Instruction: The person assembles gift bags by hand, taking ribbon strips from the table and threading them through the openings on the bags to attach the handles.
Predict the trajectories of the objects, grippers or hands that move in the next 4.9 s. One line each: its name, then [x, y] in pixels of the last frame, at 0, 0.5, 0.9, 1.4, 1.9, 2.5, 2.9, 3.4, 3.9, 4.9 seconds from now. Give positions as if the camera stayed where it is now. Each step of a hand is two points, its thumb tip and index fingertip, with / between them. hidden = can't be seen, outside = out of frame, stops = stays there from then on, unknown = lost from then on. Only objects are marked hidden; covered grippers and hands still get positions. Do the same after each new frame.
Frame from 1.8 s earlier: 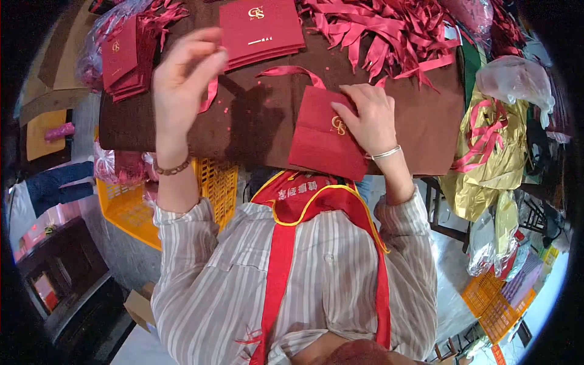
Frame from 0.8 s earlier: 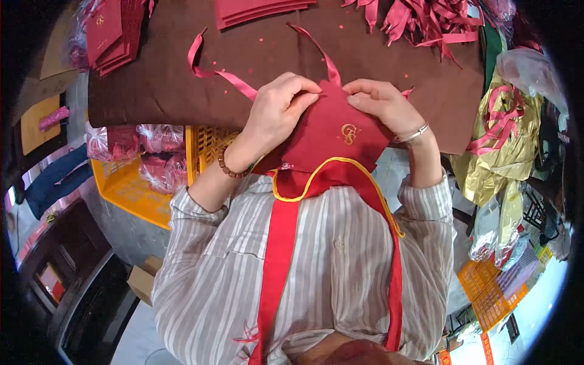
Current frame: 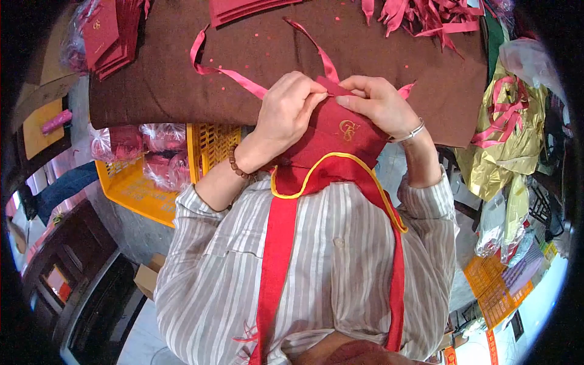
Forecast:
red paper gift bag with gold logo: [336, 130] [338, 133] [343, 137] [345, 145] [345, 146] [345, 148] [338, 141] [303, 137] [292, 146] [334, 112]
pink satin ribbon strip: [230, 75] [232, 76] [234, 78] [238, 80] [237, 80] [242, 81] [237, 74] [227, 71] [265, 134] [301, 91]
left hand: [321, 95]/[319, 91] [328, 102]/[324, 98] [323, 104]/[322, 101] [331, 125]/[328, 116] [330, 121]/[330, 114] [331, 127]/[332, 117] [325, 112]/[325, 106] [321, 112]/[319, 110] [310, 127]/[302, 124] [270, 79]/[275, 78]
right hand: [340, 102]/[333, 93] [342, 104]/[331, 96] [342, 104]/[334, 95] [343, 111]/[333, 101] [344, 109]/[337, 99] [347, 112]/[340, 102] [346, 111]/[341, 95] [334, 123]/[331, 113] [317, 138]/[313, 128] [347, 85]/[342, 72]

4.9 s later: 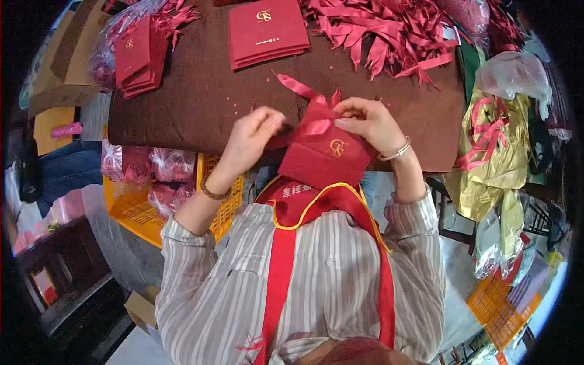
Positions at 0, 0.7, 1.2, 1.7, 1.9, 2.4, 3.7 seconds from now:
red paper gift bag with gold logo: [328, 148] [310, 129] [236, 41] [294, 110] [296, 115] [296, 113] [324, 172]
pink satin ribbon strip: [301, 130] [294, 107] [212, 89] [269, 86] [253, 100] [230, 105] [297, 167]
left hand: [276, 119]/[280, 119] [285, 122]/[279, 98] [201, 71]/[205, 60] [258, 95]/[258, 77] [239, 111]/[249, 87] [183, 126]/[192, 121] [307, 138]/[319, 135]
right hand: [339, 125]/[335, 114] [310, 98]/[302, 86] [323, 58]/[320, 41] [327, 107]/[332, 75] [329, 107]/[329, 74] [330, 107]/[330, 77] [348, 154]/[343, 148]

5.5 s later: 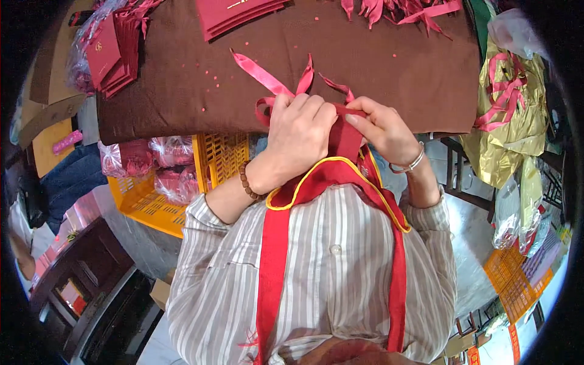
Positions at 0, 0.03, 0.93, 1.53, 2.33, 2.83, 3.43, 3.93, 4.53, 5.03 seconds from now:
red paper gift bag with gold logo: [339, 141] [339, 142] [321, 148] [325, 147] [329, 144] [327, 147] [324, 150] [295, 154] [289, 152] [302, 139]
pink satin ribbon strip: [262, 109] [261, 110] [264, 118] [260, 118] [256, 124] [252, 132] [252, 129] [291, 163] [307, 150] [332, 88]
left hand: [329, 121]/[324, 121] [329, 121]/[324, 121] [336, 133]/[332, 126] [326, 134]/[320, 134] [318, 125]/[314, 123] [320, 133]/[318, 129] [316, 137]/[314, 130] [312, 122]/[305, 124] [308, 53]/[305, 61] outside/[298, 6]
right hand: [349, 119]/[346, 116] [349, 119]/[346, 115] [354, 124]/[348, 113] [343, 127]/[338, 116] [338, 129]/[334, 121] [339, 131]/[339, 121] [336, 134]/[335, 121] [329, 139]/[327, 127] [329, 144]/[325, 133] [341, 131]/[340, 121]

